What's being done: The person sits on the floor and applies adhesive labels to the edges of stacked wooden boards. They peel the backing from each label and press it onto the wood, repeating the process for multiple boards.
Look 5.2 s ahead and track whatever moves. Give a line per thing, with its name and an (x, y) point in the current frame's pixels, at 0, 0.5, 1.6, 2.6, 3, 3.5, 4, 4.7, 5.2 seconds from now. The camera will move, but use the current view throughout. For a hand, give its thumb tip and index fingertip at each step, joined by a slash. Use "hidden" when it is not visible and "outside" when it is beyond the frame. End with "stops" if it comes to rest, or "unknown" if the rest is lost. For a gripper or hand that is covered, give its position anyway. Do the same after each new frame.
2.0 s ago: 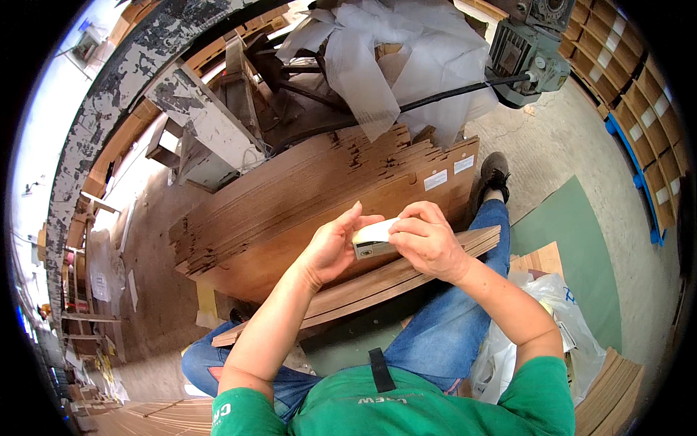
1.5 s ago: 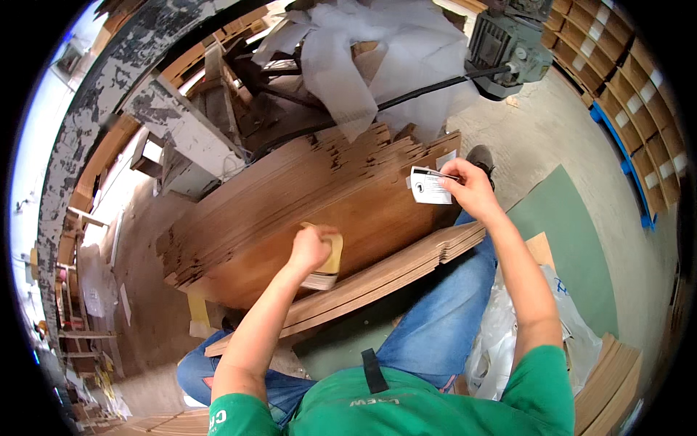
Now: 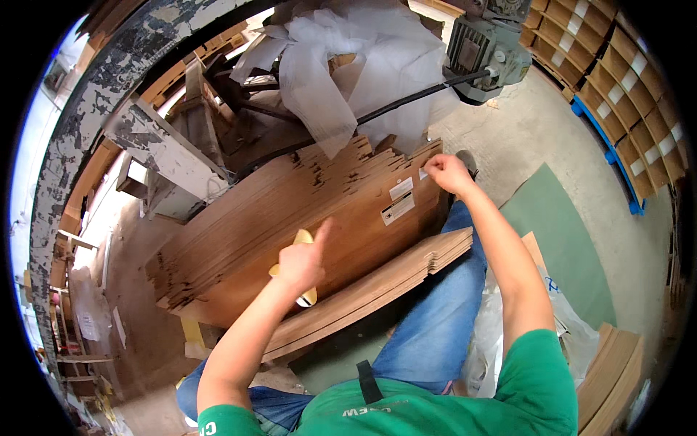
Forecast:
yellow label backing strip: (306, 272) (259, 250) (351, 239) (365, 220) (359, 224) (355, 226) (307, 249) (302, 237) (364, 214)
white warning label: hidden hidden (352, 235) (420, 194) (415, 190) (420, 187) (420, 187) (422, 190) hidden
thin wooden board: (330, 249) (326, 271) (383, 271) (383, 271) (383, 271) (383, 271) (383, 271) (383, 271) hidden
thin wooden board: hidden (308, 249) (308, 249) (308, 249) (308, 249) (308, 249) (308, 249) (339, 233) (336, 298)
left hand: (315, 263)/(328, 217) (237, 221)/(233, 187) (354, 228)/(365, 214) (390, 229)/(413, 198) (390, 222)/(407, 191) (386, 226)/(403, 196) (306, 246)/(300, 212) (288, 228)/(281, 202) (342, 217)/(338, 183)
right hand: (423, 171)/(424, 171) (422, 182)/(426, 185) (372, 234)/(366, 225) (426, 186)/(425, 184) (425, 183)/(425, 182) (419, 205)/(422, 202) (433, 149)/(436, 152) (438, 154)/(440, 155) (408, 229)/(395, 198)

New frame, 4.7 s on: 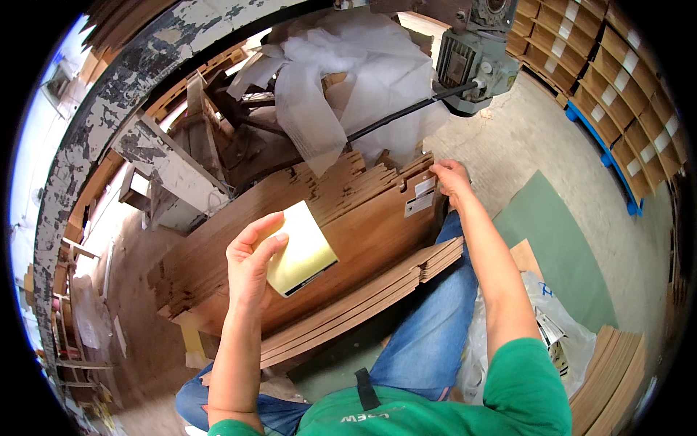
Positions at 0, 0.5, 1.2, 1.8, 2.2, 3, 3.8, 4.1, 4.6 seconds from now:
yellow label backing strip: (301, 249) (360, 227) (354, 268) (341, 281) (168, 368) hidden hidden hidden hidden
white warning label: hidden (376, 246) (364, 249) (348, 263) (426, 203) (423, 201) (421, 199) (421, 199) hidden
thin wooden board: (338, 246) (363, 291) stops
thin wooden board: hidden (326, 252) (326, 252) (326, 252) (326, 252) (326, 252) (326, 252) (318, 255) (358, 272)
left hand: (287, 240)/(281, 215) (339, 230)/(335, 198) (362, 259)/(366, 233) (331, 238)/(343, 238) (174, 361)/(168, 350) (402, 230)/(413, 215) (371, 266)/(369, 252) (305, 297)/(304, 291) (289, 304)/(283, 288)
right hand: (435, 168)/(437, 169) (402, 242)/(390, 212) (385, 247)/(384, 228) (377, 272)/(375, 270) (440, 198)/(442, 193) (427, 198)/(427, 191) (440, 163)/(444, 164) (433, 161)/(436, 165) (468, 181)/(472, 176)

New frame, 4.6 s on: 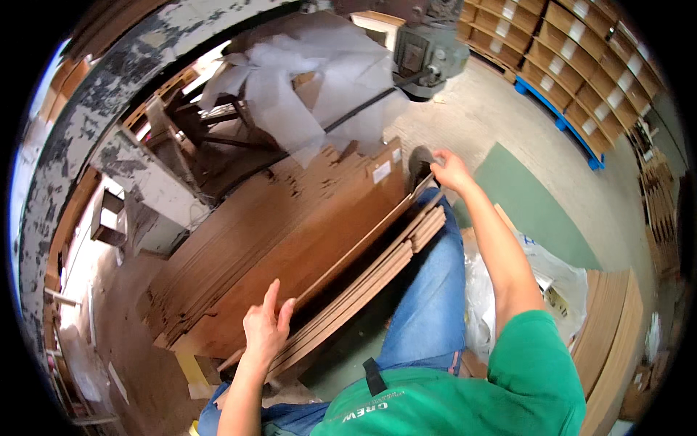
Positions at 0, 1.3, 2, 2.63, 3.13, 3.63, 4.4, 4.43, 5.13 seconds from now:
long strip of warning labels: hidden (512, 284) (441, 290) (353, 307) (288, 316) (308, 336) (320, 369) (323, 369) (328, 373)
white warning label: hidden hidden hidden hidden (249, 307) (310, 294) (313, 306) (312, 309) (326, 316)
thin wooden board: (348, 259) (366, 276) hidden hidden hidden hidden hidden hidden hidden
left hand: (289, 305)/(280, 290) (278, 304)/(279, 300) (411, 299)/(389, 232) (345, 324)/(304, 262) (236, 294)/(215, 257) (295, 321)/(261, 264) (325, 322)/(310, 288) (325, 323)/(310, 289) (329, 321)/(313, 281)
right hand: (433, 159)/(435, 155) (515, 265)/(519, 258) (477, 251)/(475, 242) (363, 205)/(354, 208) (404, 329)/(392, 304) (330, 290)/(323, 281) (327, 315)/(320, 307) (328, 315)/(321, 308) (334, 306)/(333, 303)

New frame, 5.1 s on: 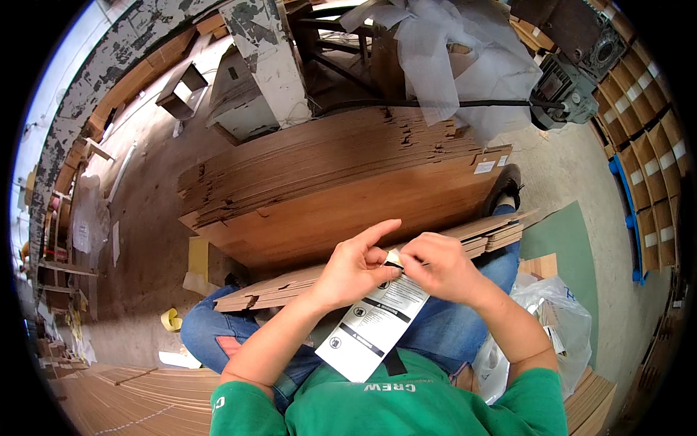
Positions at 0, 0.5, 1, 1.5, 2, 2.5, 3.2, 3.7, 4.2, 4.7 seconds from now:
long strip of warning labels: (374, 322) (398, 314) (425, 282) (400, 264) (403, 230) (405, 202) (301, 143) (288, 173) stops
white warning label: (397, 265) (419, 197) (461, 196) (484, 192) (472, 190) stops
left hand: (394, 272)/(398, 227) (407, 288)/(423, 228) (439, 254)/(458, 215) (423, 218)/(436, 203) (436, 215)/(462, 198) (430, 205)/(454, 187) (266, 157)/(261, 156) (269, 352)/(272, 356) (322, 425)/(333, 428) outside
right hand: (408, 260)/(408, 256) (437, 216)/(440, 209) (472, 190)/(471, 184) (491, 190)/(489, 185) (479, 187)/(475, 181) (492, 191)/(495, 187) (468, 174)/(466, 172) (411, 217)/(408, 215) (425, 230)/(423, 230) (413, 236)/(412, 237)

